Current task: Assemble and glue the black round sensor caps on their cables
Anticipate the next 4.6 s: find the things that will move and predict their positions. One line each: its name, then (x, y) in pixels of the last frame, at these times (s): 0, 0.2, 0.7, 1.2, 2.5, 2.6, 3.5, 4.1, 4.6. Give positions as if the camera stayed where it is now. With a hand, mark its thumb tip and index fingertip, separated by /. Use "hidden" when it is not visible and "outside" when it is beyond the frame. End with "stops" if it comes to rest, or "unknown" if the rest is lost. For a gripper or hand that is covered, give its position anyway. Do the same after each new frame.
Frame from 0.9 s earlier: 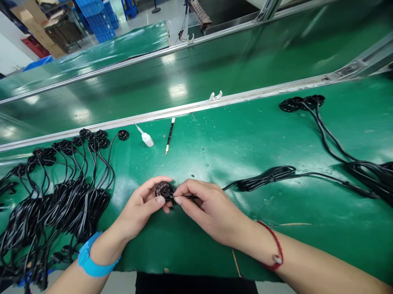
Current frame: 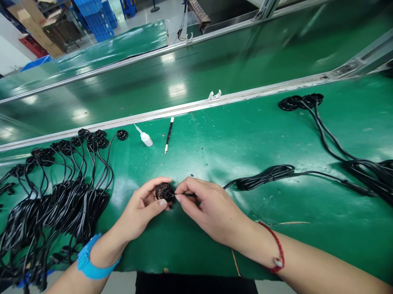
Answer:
left hand: (169, 200)/(171, 181) (169, 199)/(171, 181) (168, 199)/(169, 180) (171, 200)/(171, 181) (171, 201)/(179, 188) (171, 201)/(180, 188) (171, 199)/(179, 186) (168, 196)/(169, 180) (173, 200)/(172, 183)
right hand: (182, 195)/(181, 201) (182, 193)/(180, 200) (182, 194)/(179, 196) (182, 195)/(183, 203) (180, 201)/(175, 208) (180, 200)/(174, 206) (180, 201)/(172, 204) (183, 192)/(180, 201) (181, 196)/(179, 207)

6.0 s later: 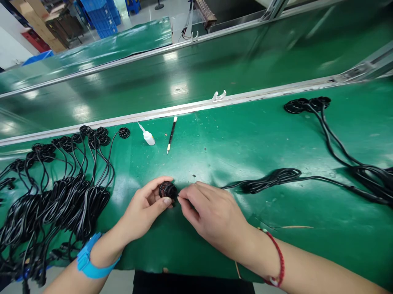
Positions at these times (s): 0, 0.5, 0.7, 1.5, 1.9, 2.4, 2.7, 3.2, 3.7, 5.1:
black round sensor cap with cable: (168, 191) (168, 193) (169, 194) (166, 194) (164, 200) (165, 203) (166, 201) (167, 204) (167, 206) (156, 192)
left hand: (173, 197)/(174, 181) (173, 197)/(176, 182) (174, 200)/(176, 183) (169, 196)/(174, 189) (164, 202)/(170, 194) (167, 217)/(171, 197) (169, 212)/(171, 195) (169, 205)/(175, 202) (172, 205)/(174, 204) (159, 195)/(160, 188)
right hand: (184, 195)/(183, 205) (182, 197)/(182, 209) (182, 197)/(182, 208) (178, 201)/(178, 208) (177, 207)/(178, 213) (177, 206)/(186, 217) (172, 205)/(184, 212) (172, 205)/(183, 214) (174, 208)/(183, 221) (175, 162)/(172, 162)

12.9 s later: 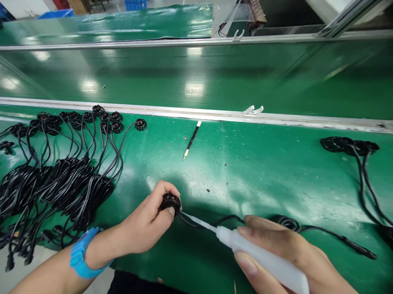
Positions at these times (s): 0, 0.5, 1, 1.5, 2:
black round sensor cap with cable: (171, 203) (170, 200) (169, 191) (168, 189) (164, 195)
small white glue bottle: hidden hidden (209, 154) (154, 127) (152, 128)
left hand: (170, 207)/(177, 203) (168, 204)/(176, 199) (169, 194)/(173, 188) (168, 192)/(172, 185) (165, 197)/(172, 191)

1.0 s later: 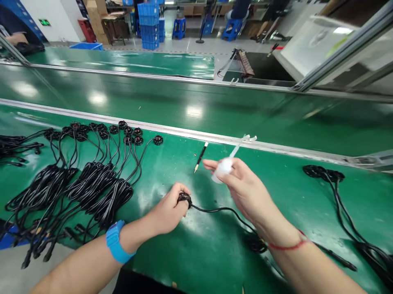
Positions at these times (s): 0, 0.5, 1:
small white glue bottle: (224, 168) (174, 144) (175, 145)
right hand: (212, 169)/(215, 166) (174, 148)/(176, 140) (198, 210)/(199, 218)

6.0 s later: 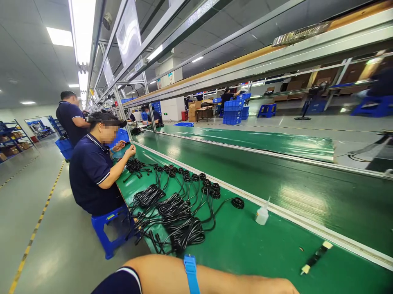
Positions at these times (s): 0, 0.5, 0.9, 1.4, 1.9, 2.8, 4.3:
black round sensor cap with cable: hidden outside outside (284, 292) outside outside outside
black pen-like tool with cream ends: (316, 257) (316, 257) (316, 257) (316, 257) (316, 257) outside outside

